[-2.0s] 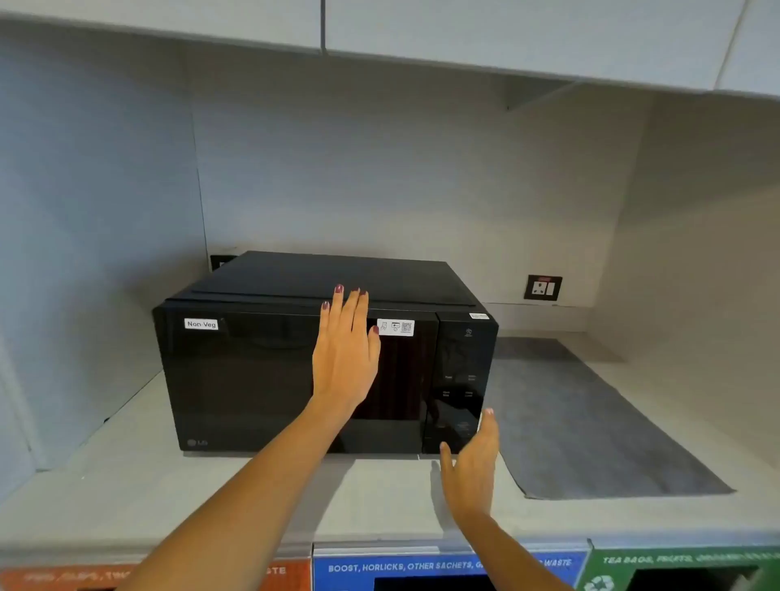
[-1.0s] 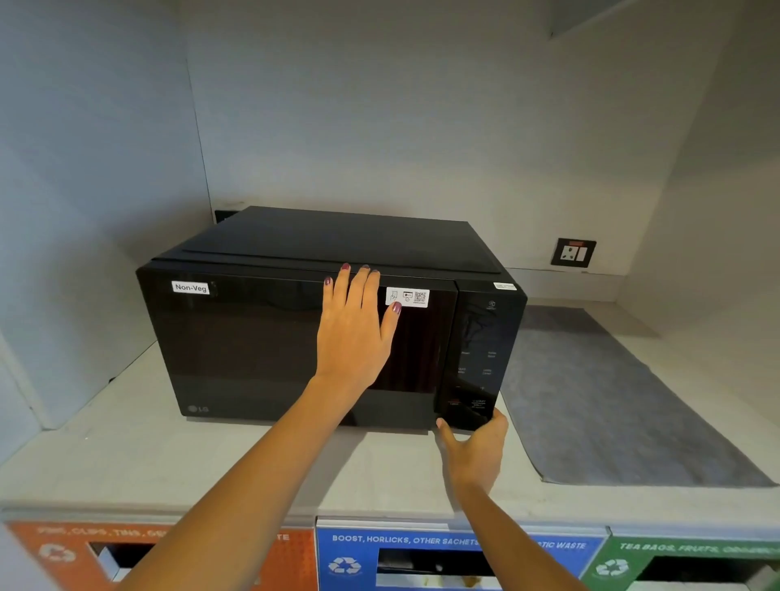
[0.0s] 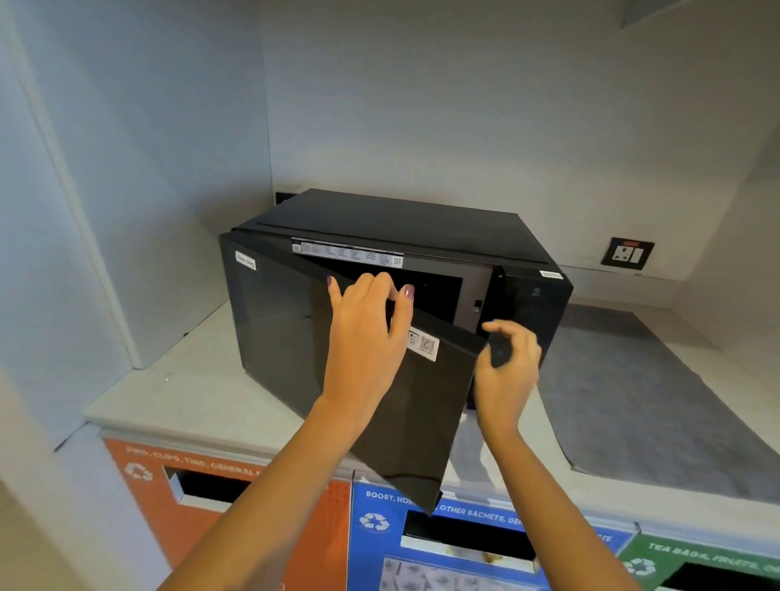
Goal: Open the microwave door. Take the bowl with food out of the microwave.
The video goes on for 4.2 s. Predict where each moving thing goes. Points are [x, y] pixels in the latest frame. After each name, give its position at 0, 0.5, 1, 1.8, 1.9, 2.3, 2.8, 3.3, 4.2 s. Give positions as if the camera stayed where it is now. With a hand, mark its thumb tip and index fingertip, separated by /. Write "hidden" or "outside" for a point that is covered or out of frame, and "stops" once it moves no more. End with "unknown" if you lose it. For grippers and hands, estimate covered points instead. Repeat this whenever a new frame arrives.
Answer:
black microwave door: [334, 363] [288, 425] [172, 447] [114, 415] [114, 416] [112, 420] [98, 414] stops
left hand: [405, 286]/[399, 308] [315, 336]/[308, 340] [133, 374]/[165, 302] [115, 382]/[58, 312] [115, 389]/[68, 315] [154, 376]/[125, 321] [286, 380]/[279, 345] [340, 353]/[321, 320] [365, 319]/[351, 287]
right hand: [484, 342]/[486, 327] [304, 308]/[293, 280] [187, 315]/[164, 294] [152, 346]/[113, 287] [155, 347]/[115, 287] [211, 347]/[220, 292] [364, 356]/[370, 323] [396, 345]/[407, 319] [368, 322]/[381, 292]

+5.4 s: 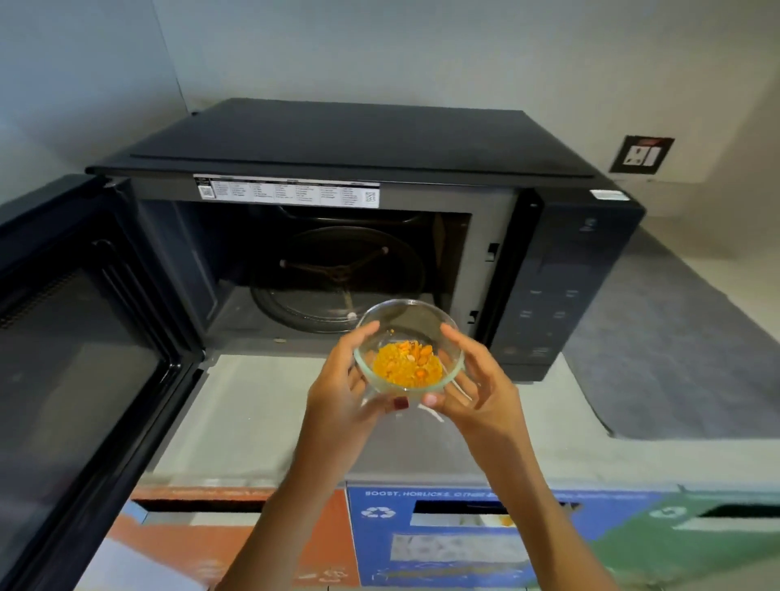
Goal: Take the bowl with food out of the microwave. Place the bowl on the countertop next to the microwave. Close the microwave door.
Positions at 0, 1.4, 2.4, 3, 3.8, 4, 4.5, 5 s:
black microwave door: [67, 384] [67, 384] [67, 384] [67, 384] [67, 384] outside [43, 554] [280, 441]
small glass bowl with food: [408, 352] [667, 307] [686, 296] [674, 306] stops
left hand: [418, 401]/[380, 326] [669, 332]/[639, 283] [656, 317]/[666, 292] [538, 338]/[539, 314] outside outside outside [251, 338]/[194, 274]
right hand: [419, 402]/[440, 334] [676, 334]/[694, 303] [704, 333]/[709, 307] [617, 348]/[600, 300] outside outside outside [205, 375]/[179, 347]

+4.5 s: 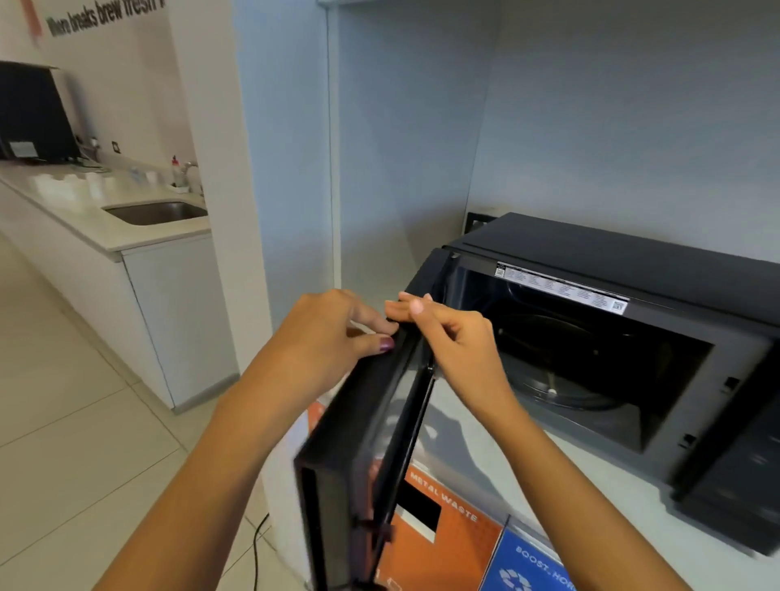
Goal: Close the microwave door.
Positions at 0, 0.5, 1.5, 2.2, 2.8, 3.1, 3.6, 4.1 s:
black microwave door: [390, 420] [504, 432] [529, 368] [526, 363] [534, 362] [538, 361] [546, 360] [555, 362]
left hand: [394, 338]/[399, 325] [553, 356]/[530, 317] [620, 317]/[628, 275] [598, 323]/[609, 294] [598, 322]/[611, 294] [598, 320]/[611, 293] [607, 324]/[614, 294] [675, 254]/[652, 193]
right hand: [411, 304]/[389, 308] [548, 359]/[526, 345] [707, 347]/[719, 292] [694, 367]/[704, 319] [689, 367]/[702, 321] [688, 361]/[702, 318] [687, 358]/[702, 319] [724, 260]/outside

